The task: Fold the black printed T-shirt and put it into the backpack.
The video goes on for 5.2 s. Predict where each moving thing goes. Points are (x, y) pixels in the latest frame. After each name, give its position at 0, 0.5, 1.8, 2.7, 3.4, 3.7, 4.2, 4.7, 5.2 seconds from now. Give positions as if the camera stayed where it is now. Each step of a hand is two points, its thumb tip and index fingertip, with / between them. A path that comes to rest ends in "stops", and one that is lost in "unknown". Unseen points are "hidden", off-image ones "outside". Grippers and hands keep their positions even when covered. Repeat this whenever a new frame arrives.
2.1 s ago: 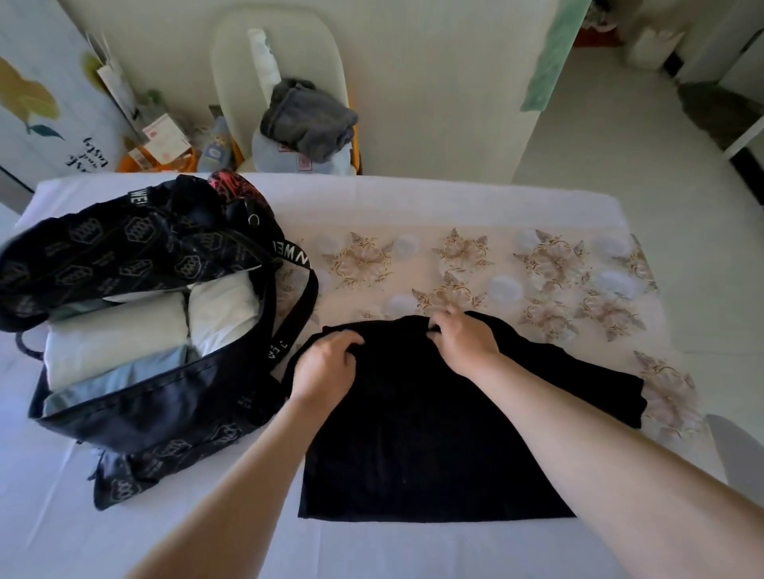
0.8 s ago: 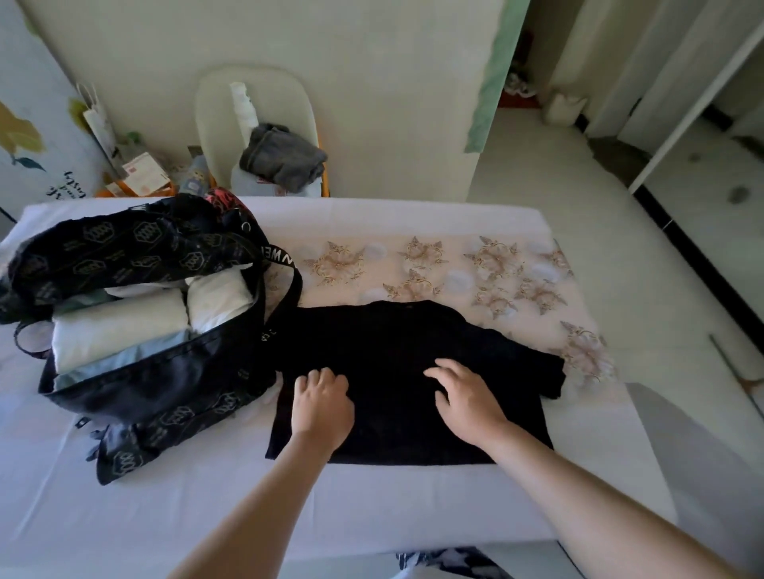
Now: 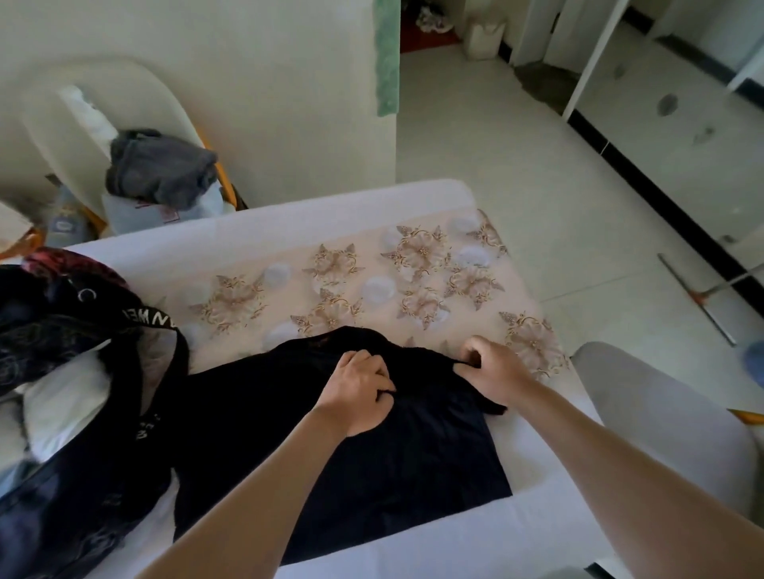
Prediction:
black T-shirt: (352, 442) (376, 428) (366, 422) (368, 418) (415, 421) (402, 406) (377, 418) (384, 420) (320, 438)
left hand: (384, 386)/(393, 393) (402, 343)/(423, 322) (363, 372)/(386, 346) (375, 350)/(395, 321) (493, 308)/(505, 300) (472, 295)/(499, 297) (427, 336)/(453, 322) (449, 332)/(481, 324) (329, 338)/(352, 339)
right hand: (456, 368)/(463, 364) (477, 360)/(472, 337) (450, 385)/(434, 353) (452, 345)/(456, 316) (505, 357)/(538, 319) (508, 350)/(530, 365) (468, 366)/(472, 370) (479, 377)/(490, 357) (384, 406)/(399, 403)

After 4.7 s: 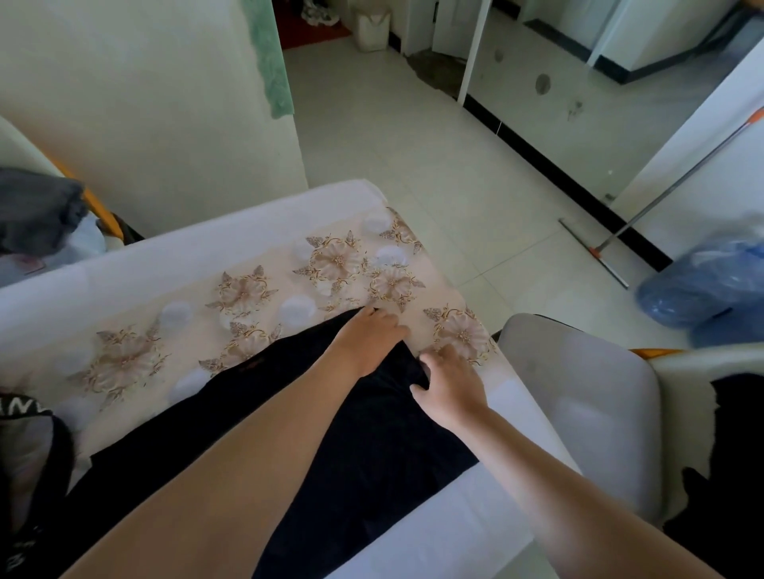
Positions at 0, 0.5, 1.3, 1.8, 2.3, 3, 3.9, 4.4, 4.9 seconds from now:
black T-shirt: (322, 454) (246, 504) (266, 477) (324, 472) (311, 468) (310, 469) (332, 474) (340, 467) (378, 453)
left hand: (376, 342)/(406, 327) (239, 385)/(265, 381) (294, 463)/(264, 411) (199, 449)/(187, 411) (132, 442)/(134, 443) (185, 514)/(176, 535) (230, 521)/(217, 509) (259, 487)/(255, 475) (377, 457)/(384, 442)
right hand: (412, 382)/(421, 359) (312, 449)/(328, 440) (321, 457)/(313, 422) (297, 420)/(279, 408) (223, 426)/(198, 385) (187, 435)/(137, 429) (251, 411)/(218, 412) (285, 380)/(274, 391) (416, 406)/(392, 374)

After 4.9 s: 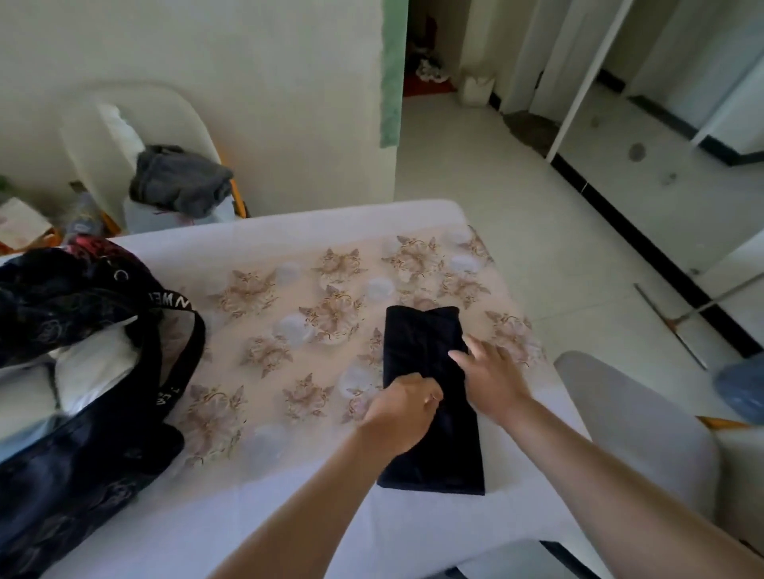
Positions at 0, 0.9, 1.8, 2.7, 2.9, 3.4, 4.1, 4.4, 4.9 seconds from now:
black T-shirt: (432, 400) (430, 388) (430, 377) (434, 390) (438, 387) (424, 386) (413, 414) (370, 428) (382, 478)
left hand: (433, 398)/(440, 392) (414, 447)/(408, 446) (431, 439)/(437, 390) (408, 375)/(398, 349) (412, 379)/(424, 364) (413, 367)/(411, 344) (401, 420)/(406, 399) (331, 453)/(354, 409) (370, 494)/(365, 467)
right hand: (469, 378)/(453, 349) (458, 465)/(436, 433) (470, 393)/(465, 362) (463, 378)/(471, 362) (460, 369)/(454, 353) (438, 373)/(436, 347) (434, 423)/(420, 366) (402, 447)/(388, 410) (394, 469)/(380, 428)

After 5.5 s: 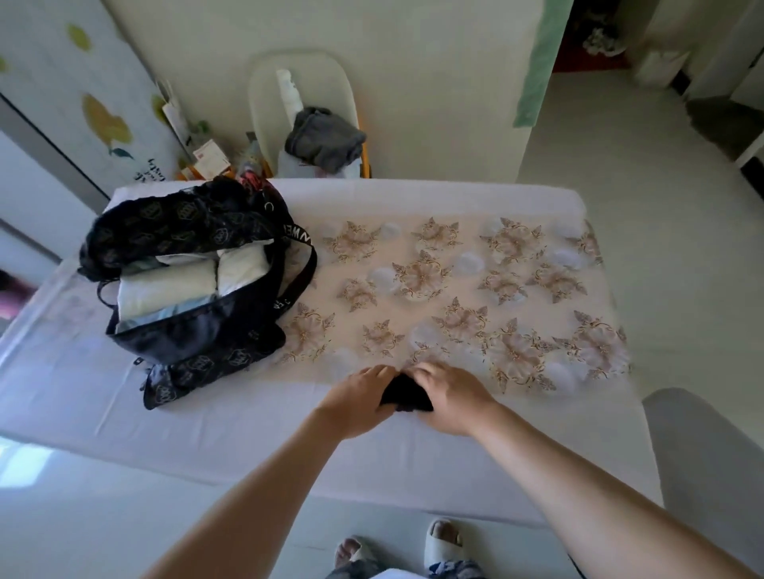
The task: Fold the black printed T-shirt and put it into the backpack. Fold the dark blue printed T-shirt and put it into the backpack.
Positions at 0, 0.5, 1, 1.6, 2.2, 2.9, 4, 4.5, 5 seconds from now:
black T-shirt: (407, 392) (275, 309) (186, 275) (175, 297) (176, 267) (183, 288) (159, 286) stops
left hand: (394, 403)/(397, 372) (240, 318)/(241, 286) (81, 271)/(68, 252) (95, 259)/(116, 239) (80, 212)/(93, 211) (132, 283)/(134, 258) (365, 314)/(377, 303) outside outside
right hand: (414, 408)/(406, 369) (260, 321)/(256, 285) (141, 263)/(168, 253) (111, 282)/(124, 256) (134, 274)/(130, 236) (145, 283)/(157, 253) (415, 334)/(414, 321) outside outside

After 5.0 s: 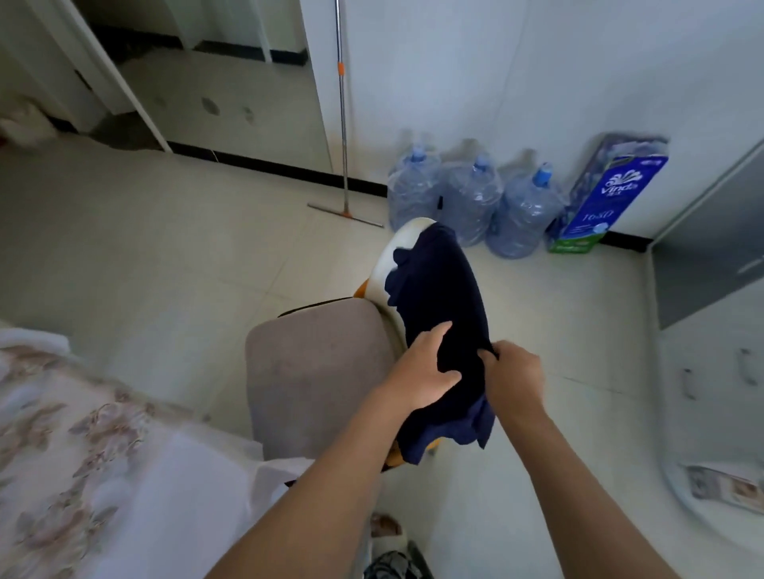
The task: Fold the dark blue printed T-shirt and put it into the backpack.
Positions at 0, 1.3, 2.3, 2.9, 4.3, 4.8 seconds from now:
dark blue T-shirt with tree print: (442, 334) outside outside outside outside outside
left hand: (460, 374)/(451, 319) outside outside outside outside outside
right hand: (487, 351)/(486, 360) outside outside outside outside outside

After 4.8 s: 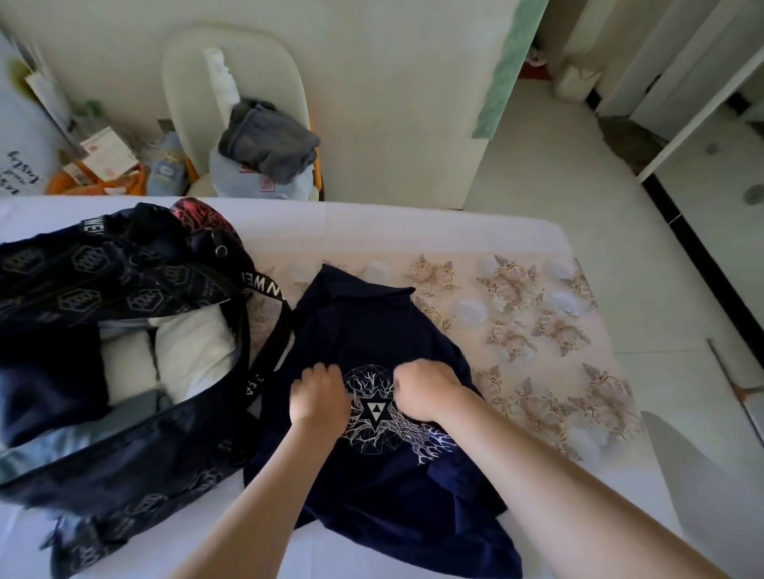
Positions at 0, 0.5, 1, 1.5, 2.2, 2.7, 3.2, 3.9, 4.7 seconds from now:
dark blue T-shirt with tree print: (380, 424) (399, 417) (427, 396) (413, 388) (408, 374) (399, 373) (387, 393) (399, 429) (399, 429)
left hand: (353, 388)/(333, 378) (401, 381)/(394, 337) (395, 377)/(369, 319) (393, 395)/(383, 341) (417, 536)/(406, 468) (307, 488)/(328, 478) (408, 571)/(427, 545) (456, 544)/(460, 489) (423, 338)/(431, 297)
right hand: (406, 385)/(409, 388) (445, 351)/(456, 322) (439, 356)/(434, 308) (434, 385)/(436, 344) (473, 469)/(447, 424) (530, 493)/(504, 495) (542, 529)/(487, 498) (541, 522)/(505, 475) (475, 329)/(478, 298)

